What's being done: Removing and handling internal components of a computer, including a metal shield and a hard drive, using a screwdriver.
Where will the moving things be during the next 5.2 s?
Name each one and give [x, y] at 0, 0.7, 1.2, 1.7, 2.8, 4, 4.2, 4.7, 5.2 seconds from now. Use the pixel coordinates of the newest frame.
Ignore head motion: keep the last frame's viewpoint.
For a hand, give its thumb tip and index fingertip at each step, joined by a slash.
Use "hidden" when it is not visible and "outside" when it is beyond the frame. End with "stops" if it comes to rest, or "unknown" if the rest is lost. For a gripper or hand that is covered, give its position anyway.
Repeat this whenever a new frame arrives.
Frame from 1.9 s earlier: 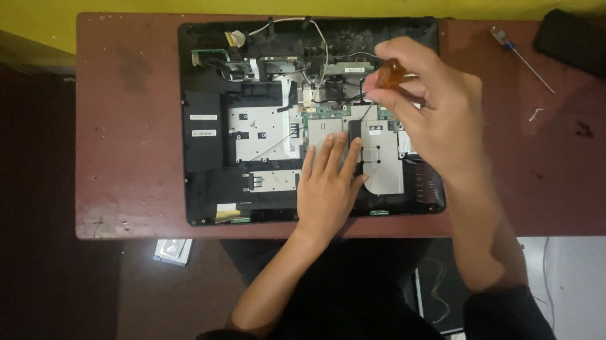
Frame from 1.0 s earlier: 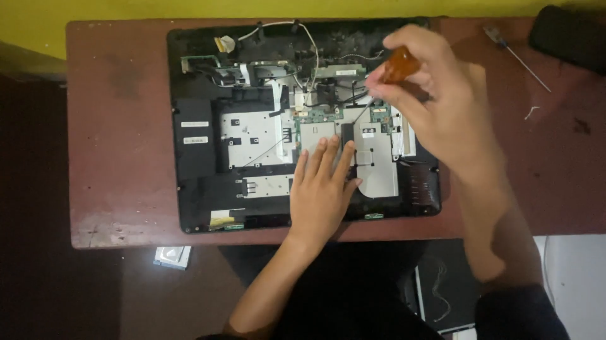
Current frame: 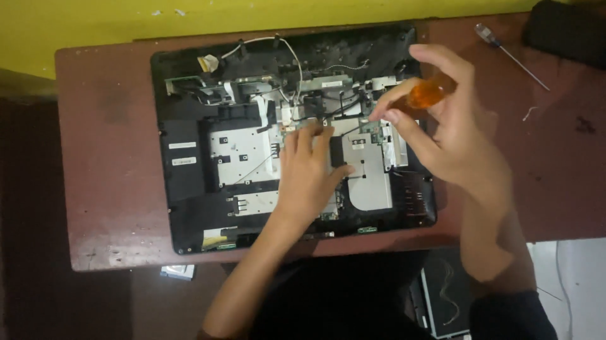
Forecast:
orange-handled screwdriver: [409, 101] [408, 90] [359, 91] [333, 109] [334, 101] [364, 96] [372, 89] [379, 89] [373, 98]
right hand: [389, 112]/[411, 55] [388, 101]/[406, 45] [336, 106]/[349, 48] [317, 115]/[316, 92] [311, 111]/[329, 79] [337, 99]/[370, 53] [361, 87]/[375, 53] [386, 79]/[396, 40] [380, 95]/[384, 54]

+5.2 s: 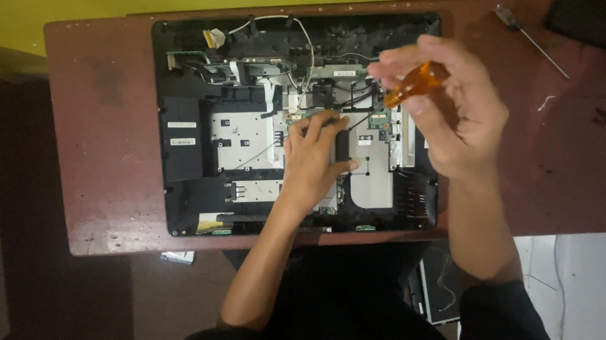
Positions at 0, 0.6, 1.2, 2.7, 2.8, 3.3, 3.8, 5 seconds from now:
orange-handled screwdriver: [399, 94] [387, 84] [379, 99] [368, 108] [374, 102] [372, 108] [374, 109] [364, 111]
right hand: [405, 92]/[419, 47] [376, 86]/[386, 37] [376, 104]/[383, 56] [353, 109]/[366, 80] [354, 105]/[380, 74] [368, 116]/[365, 65] [350, 117]/[381, 81] [360, 117]/[353, 70]

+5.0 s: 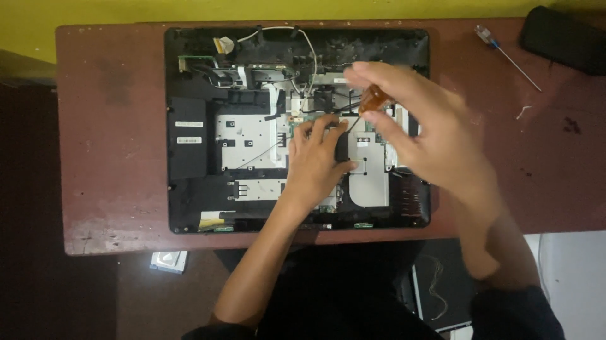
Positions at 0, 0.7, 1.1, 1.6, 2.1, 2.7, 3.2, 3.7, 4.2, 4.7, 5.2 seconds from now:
orange-handled screwdriver: [367, 105] [374, 108] [378, 108] [435, 105] [441, 153] [413, 155] [415, 152] [414, 151] [361, 166] [360, 168] [363, 159]
left hand: [355, 165]/[345, 124] [355, 163]/[345, 123] [355, 165]/[344, 125] [350, 165]/[339, 116] [334, 235]/[310, 205] [327, 226]/[311, 203] [327, 225]/[311, 203] [328, 225]/[312, 201] [324, 222]/[314, 199] stops
right hand: [363, 111]/[358, 68] [358, 117]/[369, 66] [362, 113]/[370, 90] [417, 99]/[462, 72] [454, 146]/[495, 134] [414, 149]/[444, 134] [414, 146]/[448, 129] [412, 146]/[446, 128] [356, 173]/[360, 144] [359, 174]/[354, 140] [362, 164]/[360, 129]

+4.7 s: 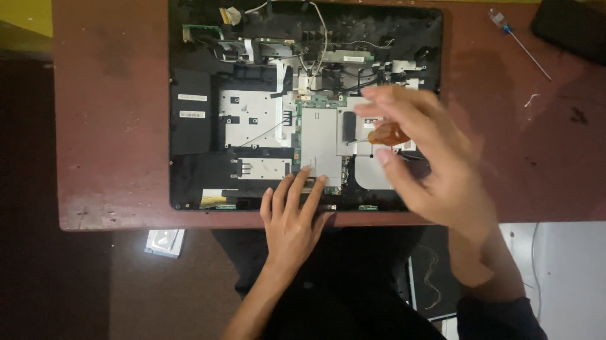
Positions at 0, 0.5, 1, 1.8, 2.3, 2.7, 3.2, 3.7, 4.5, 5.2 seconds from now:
orange-handled screwdriver: [381, 137] [383, 128] [384, 133] [376, 130] [386, 128] [377, 134] [385, 122] [379, 130] [377, 138] [388, 127]
right hand: [377, 145]/[377, 105] [381, 135]/[385, 93] [370, 135]/[390, 101] [373, 137]/[381, 100] [390, 135]/[389, 87] [369, 140]/[373, 109] [369, 127]/[386, 81] [372, 133]/[377, 99] [379, 142]/[376, 113] [393, 132]/[397, 86]

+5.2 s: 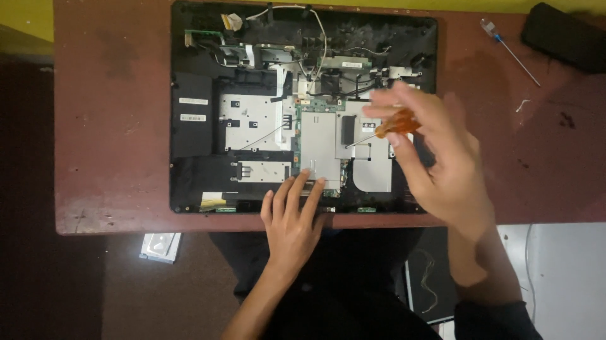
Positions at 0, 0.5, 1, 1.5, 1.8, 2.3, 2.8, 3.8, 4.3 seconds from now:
orange-handled screwdriver: [388, 128] [390, 131] [394, 134] [392, 138] [408, 138] [404, 135] [416, 146] [440, 194] [277, 245]
left hand: [317, 206]/[321, 181] [315, 202]/[322, 180] [315, 202]/[323, 180] [317, 203]/[323, 181] [322, 203]/[323, 181] [336, 209]/[321, 182] [339, 211]/[319, 182] [339, 212]/[319, 182] [259, 245]/[238, 229]
right hand: [392, 133]/[397, 88] [363, 132]/[397, 100] [378, 137]/[406, 116] [392, 147]/[396, 105] [391, 139]/[428, 122] [402, 141]/[420, 103] [400, 150]/[443, 131] [464, 216]/[473, 212] [304, 254]/[302, 246]

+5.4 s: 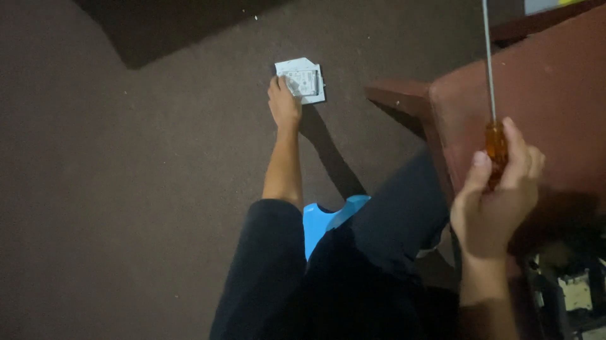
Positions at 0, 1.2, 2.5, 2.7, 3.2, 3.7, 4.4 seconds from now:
orange-handled screwdriver: [493, 118] [505, 138] outside outside outside outside outside
2.5-inch hard drive: [301, 83] [315, 148] outside outside outside outside outside
open black computer chassis: [568, 288] [568, 288] outside outside outside outside outside
left hand: [297, 97]/[282, 74] [311, 160]/[291, 152] outside outside outside outside outside
right hand: [485, 155]/[508, 125] [491, 173]/[529, 145] outside outside outside outside outside

